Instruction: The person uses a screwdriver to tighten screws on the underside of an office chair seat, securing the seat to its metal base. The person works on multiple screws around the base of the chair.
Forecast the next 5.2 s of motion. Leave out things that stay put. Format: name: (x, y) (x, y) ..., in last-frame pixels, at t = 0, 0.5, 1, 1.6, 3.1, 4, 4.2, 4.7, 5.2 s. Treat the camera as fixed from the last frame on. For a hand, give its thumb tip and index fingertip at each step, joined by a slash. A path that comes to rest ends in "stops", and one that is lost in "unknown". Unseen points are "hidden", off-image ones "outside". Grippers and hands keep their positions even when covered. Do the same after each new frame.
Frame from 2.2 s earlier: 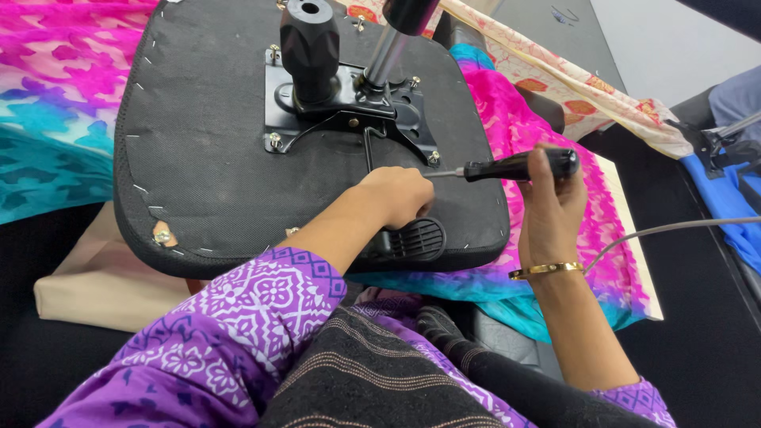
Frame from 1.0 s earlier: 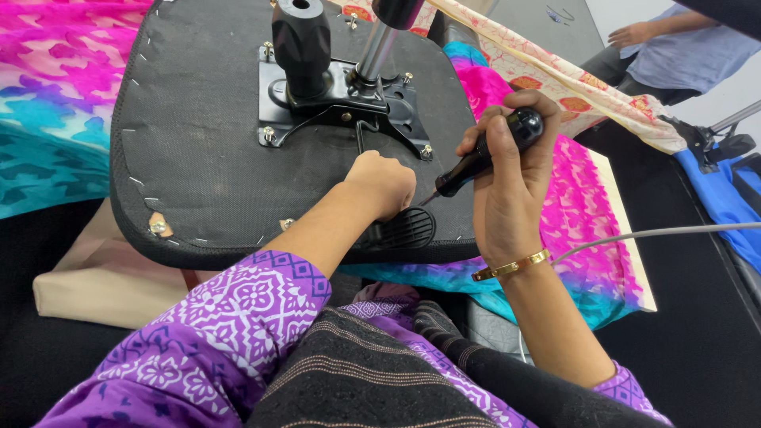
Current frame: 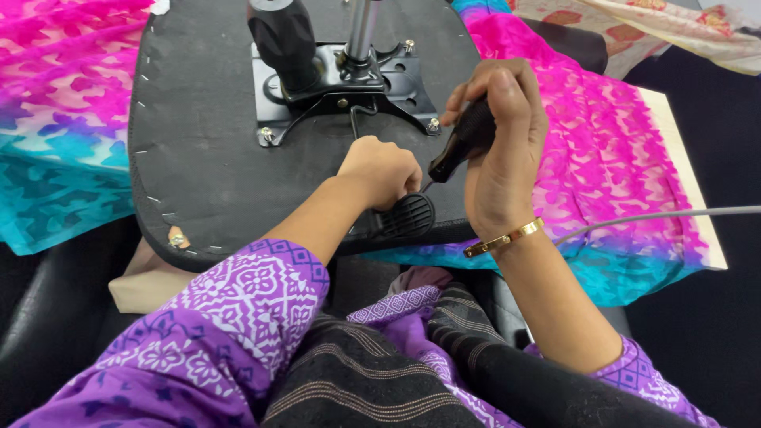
black-handled screwdriver: (461, 144) (454, 150) (454, 147) (451, 142) (466, 129) (454, 129) (457, 130) (436, 152) (444, 149)
right hand: (504, 76)/(479, 99) (474, 102)/(475, 94) (495, 71)/(471, 105) (500, 65)/(471, 89) (533, 62)/(496, 87) (499, 74)/(463, 76) (508, 79)/(470, 74) (442, 74)/(474, 82) (451, 109)/(487, 75)

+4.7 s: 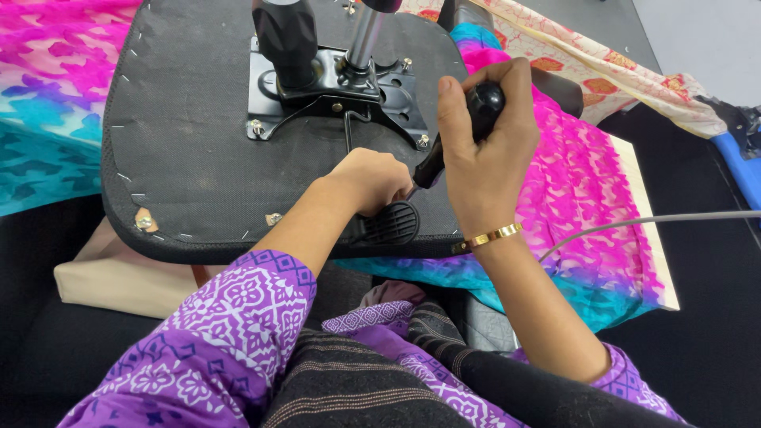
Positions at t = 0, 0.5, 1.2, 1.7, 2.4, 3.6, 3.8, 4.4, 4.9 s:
black-handled screwdriver: (435, 159) (443, 157) (443, 136) (438, 136) (442, 152) (452, 146) (456, 143) (458, 153) (460, 160)
left hand: (379, 199)/(391, 203) (378, 199)/(387, 207) (387, 198)/(393, 205) (400, 210)/(399, 206) (439, 190)/(430, 162) (446, 186)/(427, 152) (433, 184)/(439, 141) (446, 191)/(436, 158) (469, 200)/(445, 173)
right hand: (445, 82)/(474, 92) (453, 118)/(489, 86) (451, 120)/(473, 72) (464, 112)/(460, 74) (507, 108)/(465, 104) (490, 123)/(470, 87) (504, 112)/(465, 83) (524, 116)/(476, 96) (489, 153)/(481, 99)

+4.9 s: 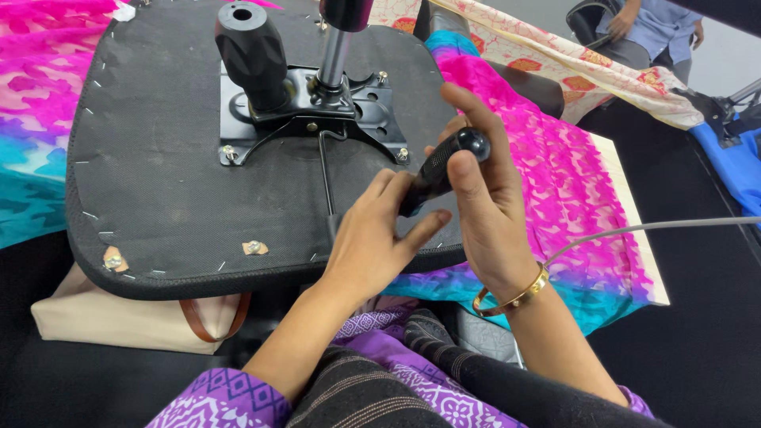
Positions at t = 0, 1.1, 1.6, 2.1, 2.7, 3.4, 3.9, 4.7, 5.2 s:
black-handled screwdriver: (435, 175) (435, 171) (433, 169) (432, 157) (432, 153) (428, 155) (426, 152) (416, 168) (430, 153)
left hand: (450, 213)/(425, 186) (424, 209)/(404, 179) (421, 210)/(419, 181) (423, 200)/(418, 178) (412, 193)/(419, 170) (418, 196)/(419, 175) (415, 197)/(418, 174) (418, 210)/(413, 191) (421, 197)/(424, 173)
right hand: (461, 167)/(453, 114) (458, 142)/(459, 106) (446, 150)/(449, 108) (462, 148)/(460, 113) (470, 144)/(462, 107) (438, 164)/(449, 112) (433, 159)/(442, 115) (411, 192)/(424, 137) (448, 166)/(443, 118)

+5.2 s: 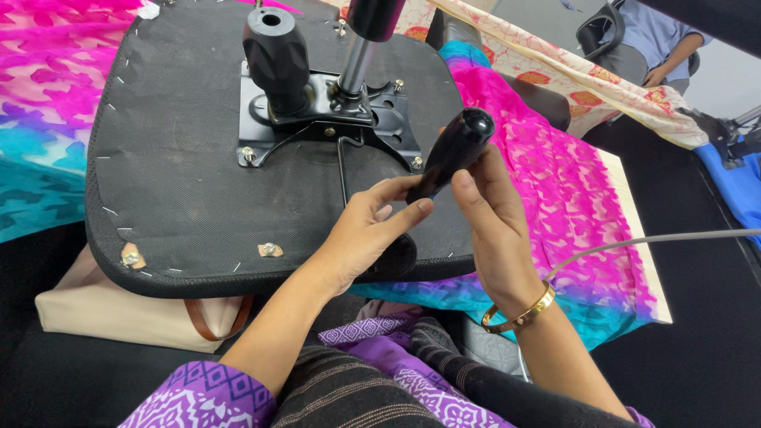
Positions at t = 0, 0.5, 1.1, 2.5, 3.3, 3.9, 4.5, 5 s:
black-handled screwdriver: (444, 163) (518, 174) (422, 219) (430, 209) (321, 159) (293, 166) (286, 168) (283, 174)
left hand: (432, 206)/(434, 182) (435, 236)/(416, 226) (393, 225)/(396, 216) (257, 224)/(267, 213) (287, 251)/(280, 227) (287, 249)/(274, 236) (290, 249)/(279, 233) (288, 254)/(276, 239)
right hand: (461, 177)/(458, 128) (540, 154)/(540, 141) (409, 228)/(425, 205) (411, 217)/(430, 213) (284, 148)/(376, 63) (257, 176)/(319, 93) (247, 184)/(290, 110) (246, 194)/(285, 122)

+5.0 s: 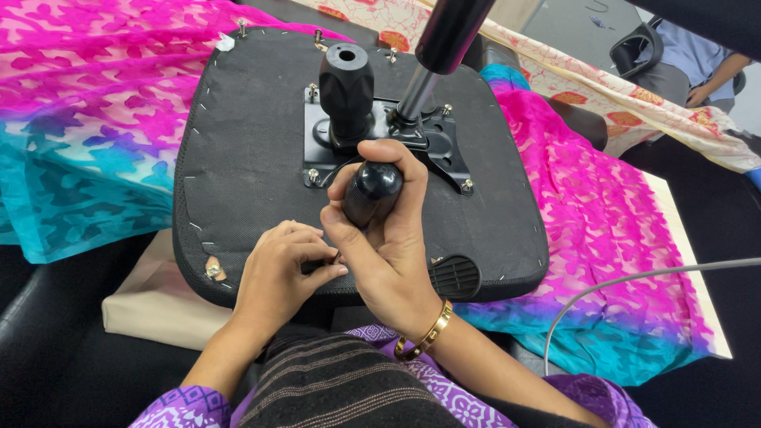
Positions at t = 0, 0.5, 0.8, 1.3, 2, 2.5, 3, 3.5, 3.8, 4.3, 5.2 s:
black-handled screwdriver: (364, 202) (350, 203) (359, 196) (350, 225) (323, 240) (340, 307) (327, 378) (340, 351) (361, 256) (354, 228) (355, 216)
left hand: (344, 271)/(332, 256) (345, 273)/(338, 262) (347, 275)/(337, 265) (348, 275)/(339, 263) (350, 276)/(336, 267) (348, 277)/(340, 264) (335, 271)/(338, 255) (329, 271)/(332, 260) (343, 274)/(336, 264) (347, 271)/(339, 262) (359, 261)/(369, 254)
right hand: (329, 219)/(369, 156) (366, 161)/(348, 170) (399, 140)/(361, 149) (369, 133)/(372, 216) (334, 167)/(322, 211) (376, 158)/(353, 204) (267, 332)/(280, 318) (377, 321)/(331, 339) (468, 243)/(336, 226) (378, 213)/(346, 170) (401, 155)/(368, 168)

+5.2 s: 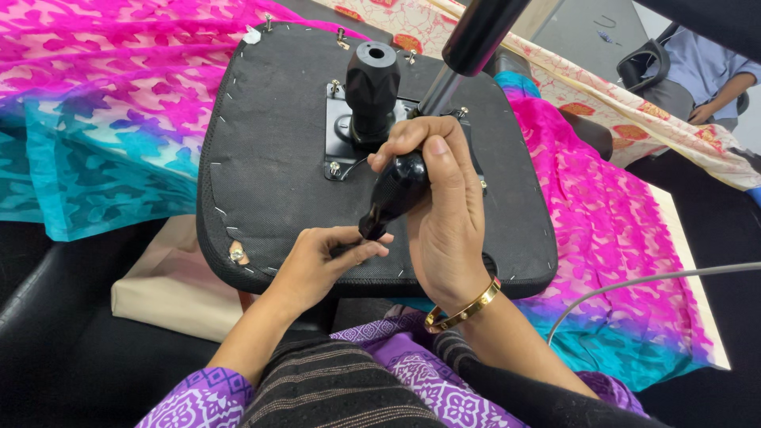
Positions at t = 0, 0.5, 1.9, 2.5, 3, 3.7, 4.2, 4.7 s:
left hand: (378, 247)/(386, 241) (379, 252)/(380, 244) (371, 257)/(373, 245) (369, 251)/(367, 241) (369, 253)/(364, 241) (369, 247)/(365, 237) (366, 247)/(370, 235) (371, 250)/(363, 240)
right hand: (440, 141)/(405, 153) (430, 146)/(404, 129) (440, 158)/(414, 152) (440, 157)/(407, 143) (426, 165)/(407, 157) (433, 157)/(417, 129) (462, 148)/(429, 123) (422, 161)/(435, 129)

